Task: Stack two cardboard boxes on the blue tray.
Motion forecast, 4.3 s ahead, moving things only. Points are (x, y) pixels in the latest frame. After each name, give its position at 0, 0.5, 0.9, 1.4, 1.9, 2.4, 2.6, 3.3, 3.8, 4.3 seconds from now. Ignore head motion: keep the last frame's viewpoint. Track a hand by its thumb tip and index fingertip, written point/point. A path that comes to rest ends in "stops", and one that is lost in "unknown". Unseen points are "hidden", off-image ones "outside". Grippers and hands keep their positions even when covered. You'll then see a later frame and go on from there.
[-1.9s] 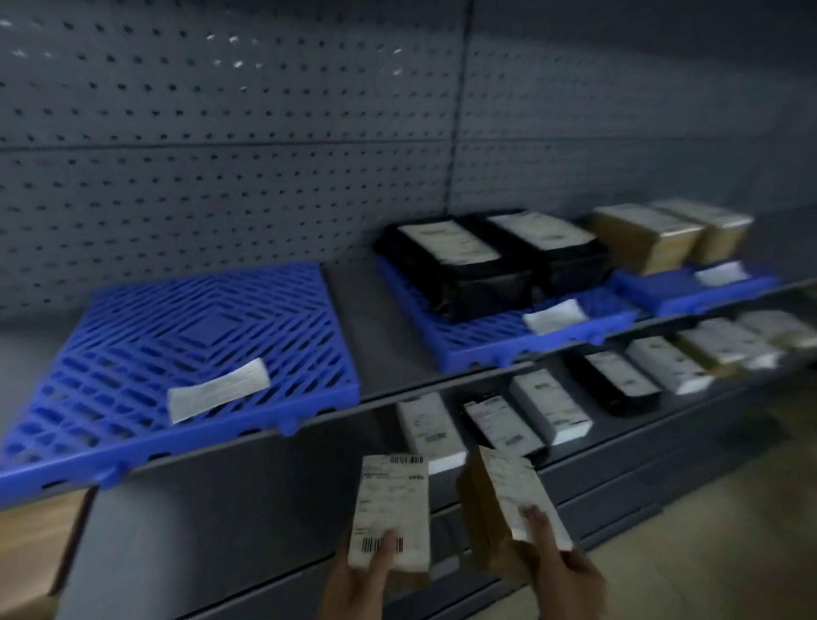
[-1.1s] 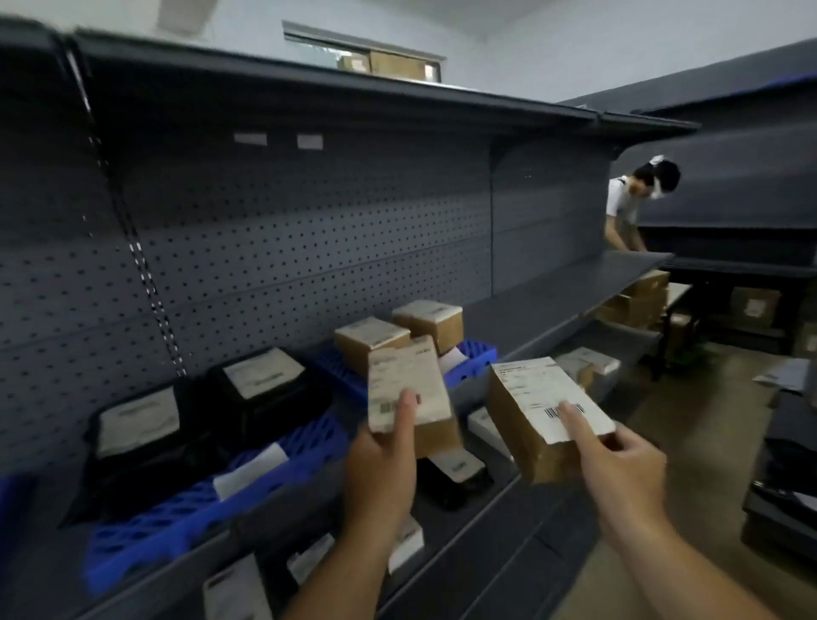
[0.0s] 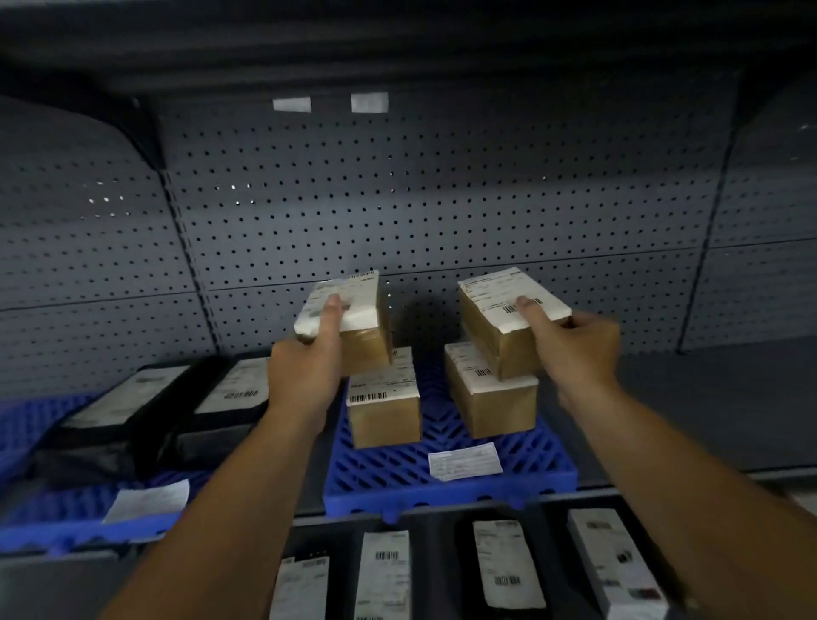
brown cardboard box with white label: (347, 322) (363, 334) (368, 337) (365, 335) (374, 341) stops
brown cardboard box with white label: (508, 320) (483, 326) (486, 335) (487, 334) (485, 334) (483, 335) (483, 334) (490, 325) stops
left hand: (336, 295)/(339, 332) (353, 312)/(361, 356) (359, 310)/(369, 352) (359, 309)/(365, 347) (368, 316)/(367, 367) (369, 312)/(356, 338) (349, 309)/(339, 331) (366, 363)/(362, 348) (410, 507)/(396, 487) outside
right hand: (521, 299)/(531, 310) (507, 301)/(514, 319) (505, 302)/(511, 330) (500, 302)/(515, 331) (500, 303)/(518, 329) (498, 302)/(517, 330) (501, 298)/(515, 328) (568, 362)/(574, 350) (557, 477)/(561, 459) outside

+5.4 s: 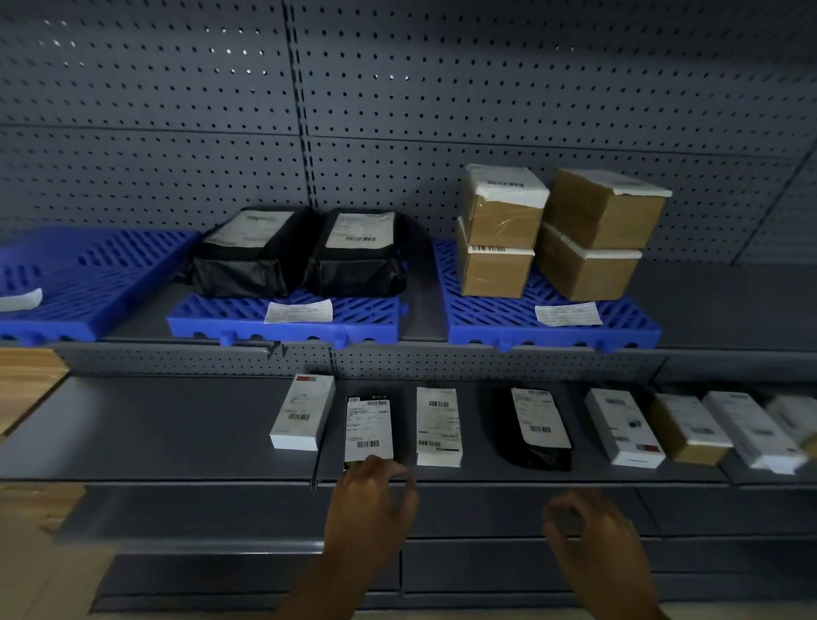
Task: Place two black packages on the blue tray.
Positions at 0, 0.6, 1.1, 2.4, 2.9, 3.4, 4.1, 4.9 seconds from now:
black plastic package with label: (249, 249) (249, 249) (249, 249) (268, 250) (272, 252) (166, 231) (22, 234) (48, 249)
black plastic package with label: (359, 251) (359, 251) (359, 251) (355, 247) (352, 243) (286, 219) (121, 230) (150, 243)
left hand: (411, 487)/(407, 479) (342, 462)/(345, 463) (315, 431)/(315, 431) (240, 238)/(240, 270) (223, 230)/(233, 260) (67, 205)/(76, 243) outside outside
right hand: (542, 529)/(541, 522) (460, 471)/(469, 482) (430, 443)/(431, 441) (322, 229)/(355, 265) (354, 230)/(350, 247) (301, 207)/(288, 220) (100, 214)/(64, 236) (119, 232)/(92, 254)

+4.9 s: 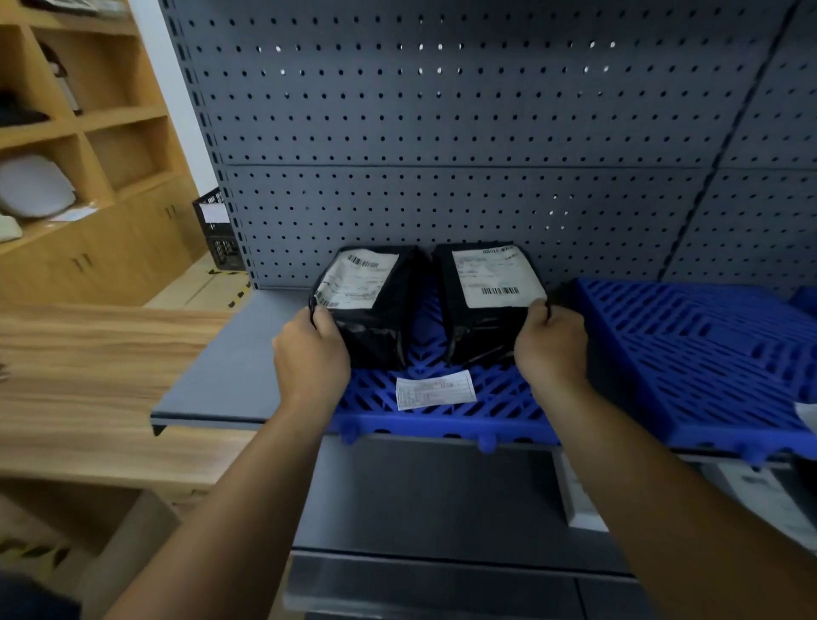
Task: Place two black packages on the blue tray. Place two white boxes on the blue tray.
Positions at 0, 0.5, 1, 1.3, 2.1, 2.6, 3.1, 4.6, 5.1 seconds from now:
black plastic package with label: (364, 300) (365, 301) (385, 305) stops
black plastic package with label: (492, 298) (490, 299) (474, 296) stops
white box with red corner mark: (578, 492) (578, 492) (578, 492) (578, 492) (578, 492) (578, 492) (585, 481) outside outside
white box with barcode label: (750, 506) (750, 506) (750, 506) (750, 506) (750, 506) (750, 506) (759, 506) outside outside
left hand: (312, 309)/(323, 344) (325, 293)/(330, 312) (689, 370)/(670, 343) outside outside (644, 497)/(612, 488) (630, 507)/(571, 501) outside outside
right hand: (546, 299)/(531, 330) (546, 287)/(541, 329) (711, 397)/(730, 376) outside outside outside (785, 531)/(794, 525) outside outside

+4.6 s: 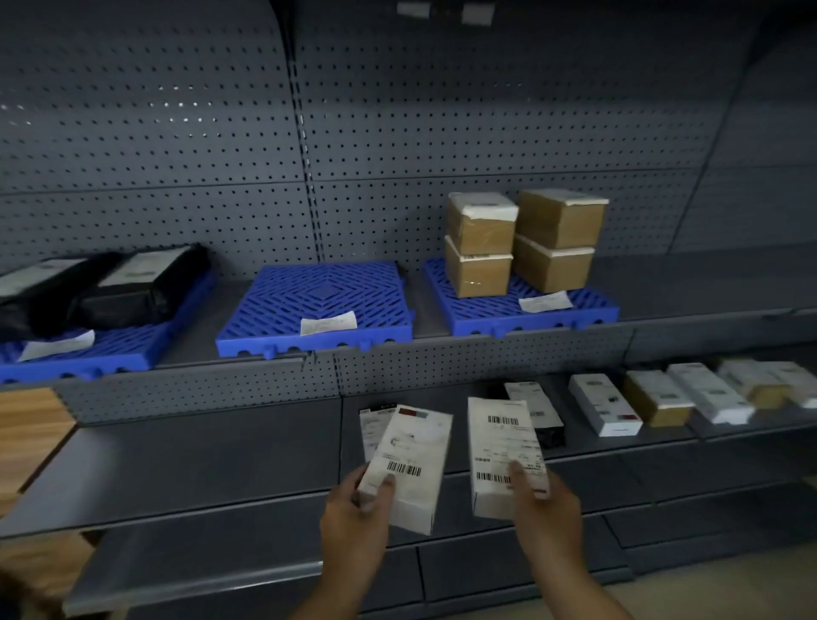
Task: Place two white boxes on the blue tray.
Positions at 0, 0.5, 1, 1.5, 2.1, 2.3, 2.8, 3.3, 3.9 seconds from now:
white box with red corner mark: (407, 467) (405, 360) (257, 284) (260, 268) (273, 274) stops
white box with barcode label: (506, 455) (527, 375) (411, 287) (361, 263) (356, 275) stops
left hand: (388, 476)/(378, 464) (373, 362)/(367, 357) (237, 281)/(226, 296) (246, 266)/(245, 279) (259, 267)/(248, 277) (262, 270)/(251, 285) (259, 261)/(233, 268) (330, 265)/(315, 255) (433, 309)/(429, 304)
right hand: (516, 461)/(515, 468) (536, 379)/(536, 385) (429, 271)/(427, 293) (372, 250)/(371, 264) (367, 258)/(380, 277) (368, 260)/(380, 278) (369, 254)/(380, 281) (364, 264)/(379, 252) (460, 325)/(472, 314)

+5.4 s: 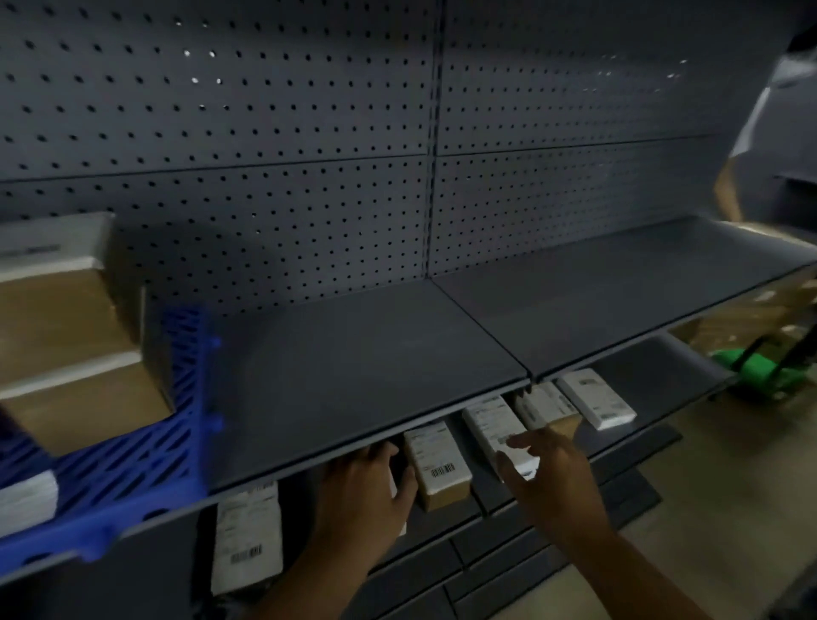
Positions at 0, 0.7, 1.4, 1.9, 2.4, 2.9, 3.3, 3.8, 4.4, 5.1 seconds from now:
white box with red stripe and product picture: (396, 501) (396, 501) (375, 487) (388, 482) (399, 491) (402, 573) outside hidden hidden hidden
white box with label and hang tab: (499, 435) (499, 435) (500, 433) (496, 433) (510, 437) (497, 475) outside outside outside outside
left hand: (415, 459)/(399, 437) (440, 459)/(418, 455) (401, 495)/(336, 507) (408, 485)/(362, 492) (400, 497)/(378, 497) (387, 586)/(374, 589) outside unknown
right hand: (500, 463)/(507, 448) (528, 433)/(535, 431) (494, 444)/(518, 437) (504, 431)/(513, 421) (527, 430)/(527, 426) (511, 471)/(510, 477) outside outside outside outside

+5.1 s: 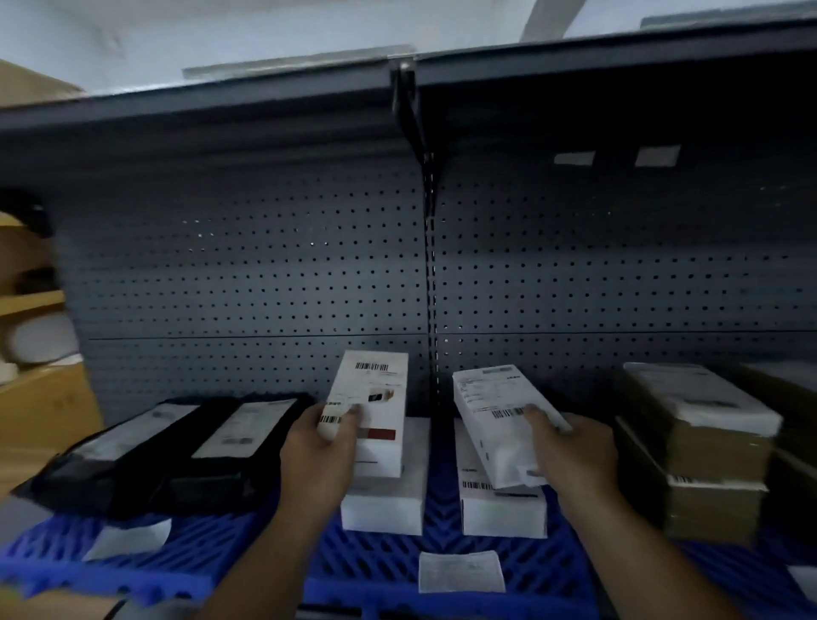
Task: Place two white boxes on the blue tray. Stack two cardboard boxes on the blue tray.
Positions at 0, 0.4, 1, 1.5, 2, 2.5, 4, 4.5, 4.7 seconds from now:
white box with red stripe and product picture: (368, 410) (369, 423) (389, 436) (387, 438) (388, 438) (383, 441) (385, 455) hidden hidden
white box with label and hang tab: (507, 422) (483, 434) (476, 437) (473, 436) (467, 435) (471, 438) (488, 454) hidden hidden
left hand: (354, 403)/(349, 407) (361, 416)/(359, 413) (369, 423)/(372, 419) (363, 424)/(367, 418) (367, 422)/(354, 412) (427, 478)/(359, 416) outside/(683, 604) outside unknown
right hand: (529, 408)/(529, 421) (514, 418)/(515, 436) (516, 423)/(508, 443) (527, 422)/(516, 450) (441, 462)/(522, 414) (447, 470)/(515, 416) outside outside unknown

